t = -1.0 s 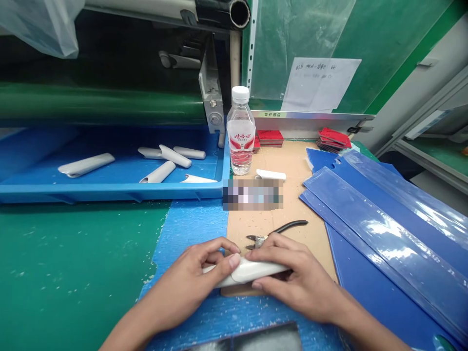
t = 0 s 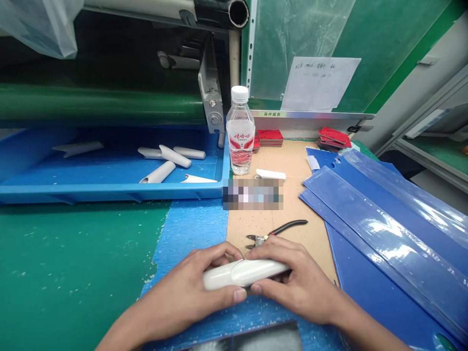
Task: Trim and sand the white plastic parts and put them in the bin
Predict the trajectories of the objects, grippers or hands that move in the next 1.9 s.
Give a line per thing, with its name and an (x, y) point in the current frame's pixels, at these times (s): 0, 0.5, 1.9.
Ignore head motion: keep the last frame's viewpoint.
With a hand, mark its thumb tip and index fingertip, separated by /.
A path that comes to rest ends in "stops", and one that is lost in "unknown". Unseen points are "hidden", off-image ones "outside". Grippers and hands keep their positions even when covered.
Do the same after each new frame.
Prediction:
white plastic tube part: (222, 277) (223, 276) outside
white plastic tube part: (262, 270) (262, 269) outside
left hand: (248, 294)/(246, 272) (249, 293)/(249, 270) outside/(204, 306)
right hand: (252, 290)/(244, 263) (253, 289)/(245, 264) outside/(279, 348)

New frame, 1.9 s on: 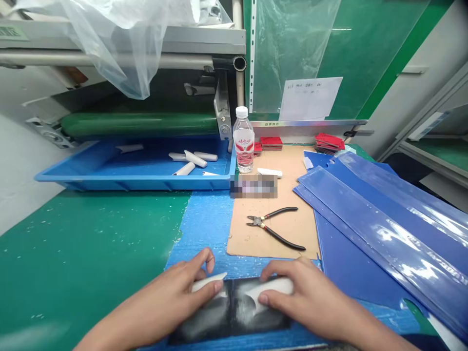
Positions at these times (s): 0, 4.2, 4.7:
white plastic tube part: (209, 284) hidden (179, 316)
white plastic tube part: (271, 292) (289, 300) (291, 298)
right hand: (267, 292)/(264, 284) (272, 301)/(294, 293) (272, 298)/(296, 291)

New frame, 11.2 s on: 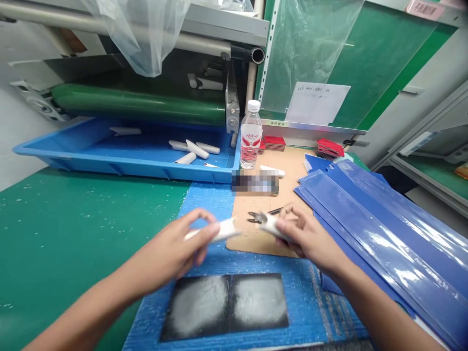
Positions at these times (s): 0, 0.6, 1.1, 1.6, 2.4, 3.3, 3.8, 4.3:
white plastic tube part: hidden (230, 203) (234, 216) (232, 210) (232, 204) (229, 204) stops
white plastic tube part: (274, 226) (277, 205) (270, 216) (270, 215) (272, 210) (272, 211) (273, 209) (284, 203)
right hand: (279, 224)/(287, 226) (272, 206)/(274, 206) (267, 209)/(269, 228) (267, 210)/(266, 222) (265, 215)/(269, 209) (267, 216)/(268, 209) (269, 211)/(269, 210) (285, 196)/(272, 209)

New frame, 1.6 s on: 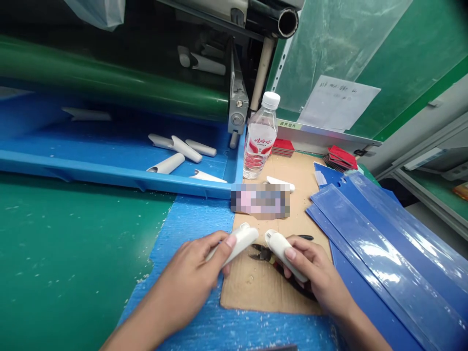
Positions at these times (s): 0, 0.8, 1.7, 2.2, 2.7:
white plastic tube part: (234, 245) (235, 239) (230, 236) stops
white plastic tube part: (286, 254) (288, 247) (288, 248) (292, 247) (307, 240)
left hand: (235, 241)/(232, 265) (241, 242)/(240, 231) (231, 245)/(232, 228) stops
right hand: (283, 249)/(279, 262) (279, 254)/(283, 243) (281, 254)/(283, 244) (288, 253)/(284, 247) (308, 229)/(290, 247)

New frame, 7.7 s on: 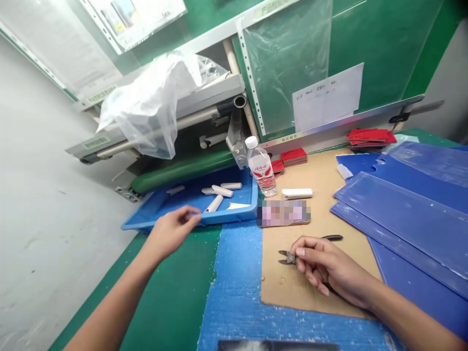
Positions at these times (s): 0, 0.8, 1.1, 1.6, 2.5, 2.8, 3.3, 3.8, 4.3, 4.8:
black-handled cutting pliers: (300, 257) (300, 257) (303, 259) (335, 233) (315, 257) (315, 260) (316, 258) (315, 263) (315, 266) (321, 259)
white plastic tube part: (222, 191) (205, 179) (252, 235) (250, 237) (269, 254) (266, 253) (267, 253) (265, 260) (267, 258) (259, 250)
white plastic tube part: (214, 204) (213, 182) (259, 250) (255, 254) (273, 282) (271, 280) (271, 281) (250, 277) (254, 276) (264, 270)
left hand: (202, 217)/(198, 218) (218, 189)/(211, 183) (260, 260)/(265, 248) (257, 259)/(262, 247) (268, 288)/(277, 272) (264, 283)/(276, 269) (265, 285)/(277, 271) (251, 300)/(260, 284) (254, 299)/(264, 285) (264, 275)/(274, 264)
right hand: (296, 252)/(294, 257) (293, 253)/(293, 258) (312, 290)/(294, 253) (327, 241)/(317, 222) (315, 262)/(298, 246) (312, 264)/(304, 259) (312, 264)/(301, 256) (315, 270)/(295, 248) (317, 272)/(304, 264) (311, 264)/(307, 262)

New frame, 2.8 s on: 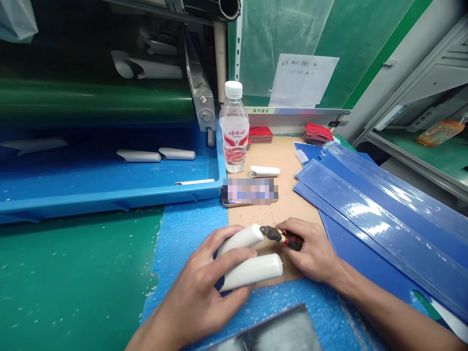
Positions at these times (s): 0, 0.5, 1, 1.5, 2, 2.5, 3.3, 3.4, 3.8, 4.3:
black-handled cutting pliers: (282, 237) (283, 235) (284, 240) (283, 243) (288, 235) (288, 238) (285, 242) (287, 241) (292, 236) (277, 232)
white plastic tube part: (241, 240) (243, 240) (253, 250) (253, 247) (226, 237) (231, 236) (239, 234) stops
white plastic tube part: (252, 272) (253, 273) (235, 279) (237, 275) (234, 261) (233, 249) (241, 255) (241, 255) (215, 232) (199, 232)
left hand: (237, 276)/(259, 256) (240, 279)/(262, 259) (241, 312)/(247, 283) (242, 307)/(248, 282) (232, 266)/(246, 250) (237, 260)/(241, 240) (245, 266)/(248, 243) (245, 266)/(248, 243) (222, 240)/(220, 219) (188, 213)/(189, 208)
right hand: (282, 242)/(275, 239) (283, 242)/(274, 236) (287, 247)/(270, 228) (287, 249)/(276, 244) (283, 242)/(280, 241) (285, 245)/(274, 235) (285, 250)/(276, 244) (285, 248)/(282, 250) (279, 240)/(282, 246) (280, 236)/(286, 243)

